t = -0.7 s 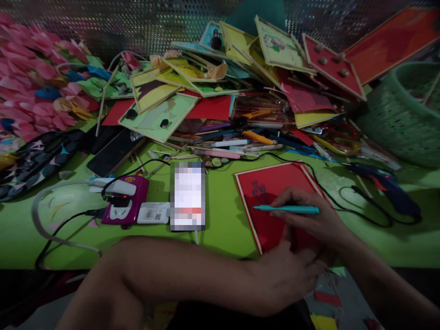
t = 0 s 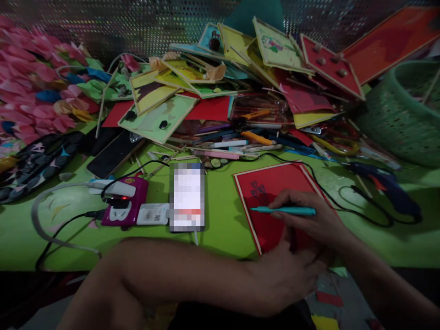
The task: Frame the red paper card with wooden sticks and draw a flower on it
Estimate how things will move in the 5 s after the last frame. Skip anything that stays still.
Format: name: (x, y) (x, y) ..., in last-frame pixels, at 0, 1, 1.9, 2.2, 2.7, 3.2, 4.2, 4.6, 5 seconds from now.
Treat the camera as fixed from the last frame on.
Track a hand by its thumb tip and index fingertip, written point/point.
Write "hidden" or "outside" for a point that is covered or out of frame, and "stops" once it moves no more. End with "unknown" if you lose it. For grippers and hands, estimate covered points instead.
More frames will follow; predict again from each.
teal marker pen: (285, 210) (295, 212) (310, 210) (310, 209) (308, 207) (311, 202) (315, 205) (314, 209) (311, 213)
left hand: (304, 270)/(330, 261) (304, 272)/(329, 264) (303, 276)/(323, 269) (305, 275)/(323, 267) (307, 273)/(329, 263) (307, 274)/(322, 265) (307, 274)/(324, 265) (308, 273)/(328, 263) (307, 272)/(328, 262)
right hand: (272, 214)/(273, 211) (280, 213)/(285, 215) (292, 207)/(298, 213) (292, 206)/(298, 212) (292, 205)/(295, 208) (295, 199)/(300, 203) (298, 200)/(304, 206) (296, 205)/(301, 211) (293, 209)/(299, 216)

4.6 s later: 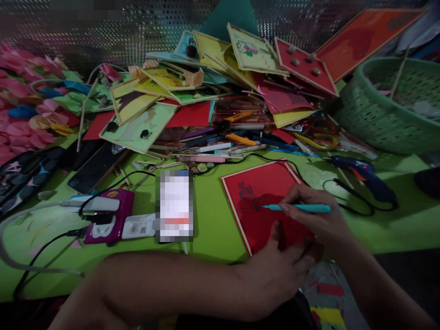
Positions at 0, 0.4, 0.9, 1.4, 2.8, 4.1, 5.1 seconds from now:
teal marker pen: (298, 207) (295, 211) (296, 210) (317, 195) (286, 200) (279, 202) (273, 199)
left hand: (298, 270)/(317, 258) (298, 270)/(317, 257) (298, 270)/(318, 257) (297, 272)/(312, 262) (295, 271)/(310, 265) (298, 269)/(313, 259) (298, 270)/(313, 260)
right hand: (281, 204)/(287, 210) (278, 208)/(285, 215) (278, 208)/(284, 215) (302, 190)/(307, 190) (269, 202)/(274, 200) (261, 204)/(267, 203) (256, 202)/(259, 199)

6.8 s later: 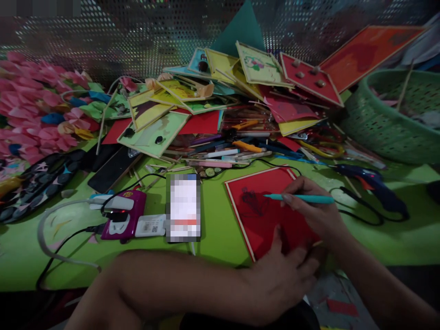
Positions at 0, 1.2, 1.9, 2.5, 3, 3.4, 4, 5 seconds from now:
teal marker pen: (300, 198) (338, 171) (295, 178) stops
left hand: (304, 278)/(317, 270) (302, 275)/(315, 247) (302, 262)/(317, 250) (300, 264)/(317, 250) (302, 264)/(317, 250) stops
right hand: (283, 195)/(288, 196) (323, 169)/(320, 167) (284, 177)/(286, 179) (282, 177)/(286, 181) stops

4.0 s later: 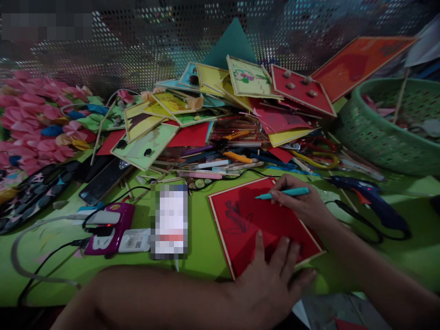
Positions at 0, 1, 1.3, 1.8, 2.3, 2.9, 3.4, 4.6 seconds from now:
teal marker pen: (283, 193) (283, 193) (284, 194) (285, 194) (286, 192) (286, 191) (289, 187) (286, 189)
right hand: (270, 191)/(274, 195) (269, 191)/(277, 197) (269, 192)/(277, 198) (271, 190)/(279, 197) (273, 189)/(279, 195) (274, 186)/(279, 192) (276, 187)/(279, 186) (273, 187)/(278, 191)

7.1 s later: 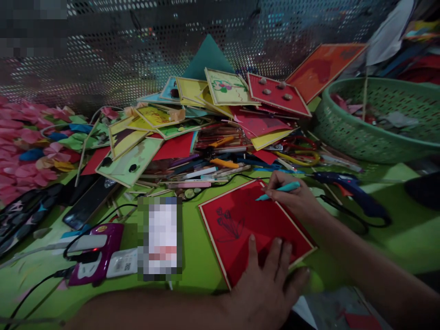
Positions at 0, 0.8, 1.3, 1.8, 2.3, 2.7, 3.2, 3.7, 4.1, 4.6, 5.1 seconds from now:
teal marker pen: (278, 192) (278, 188) (280, 182) (274, 189) stops
right hand: (266, 191)/(274, 194) (266, 186)/(273, 189) (269, 183)/(266, 180) (263, 187)/(270, 188) (262, 187)/(270, 189) stops

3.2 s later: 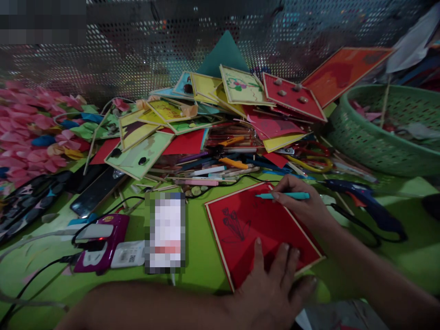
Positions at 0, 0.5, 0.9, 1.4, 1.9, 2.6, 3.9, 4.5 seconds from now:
right hand: (272, 193)/(278, 196) (273, 192)/(279, 195) (270, 192)/(276, 194) (271, 192)/(277, 195) (272, 191)/(278, 195) (273, 196)/(279, 200) (272, 202)/(278, 205) (270, 198)/(277, 201)

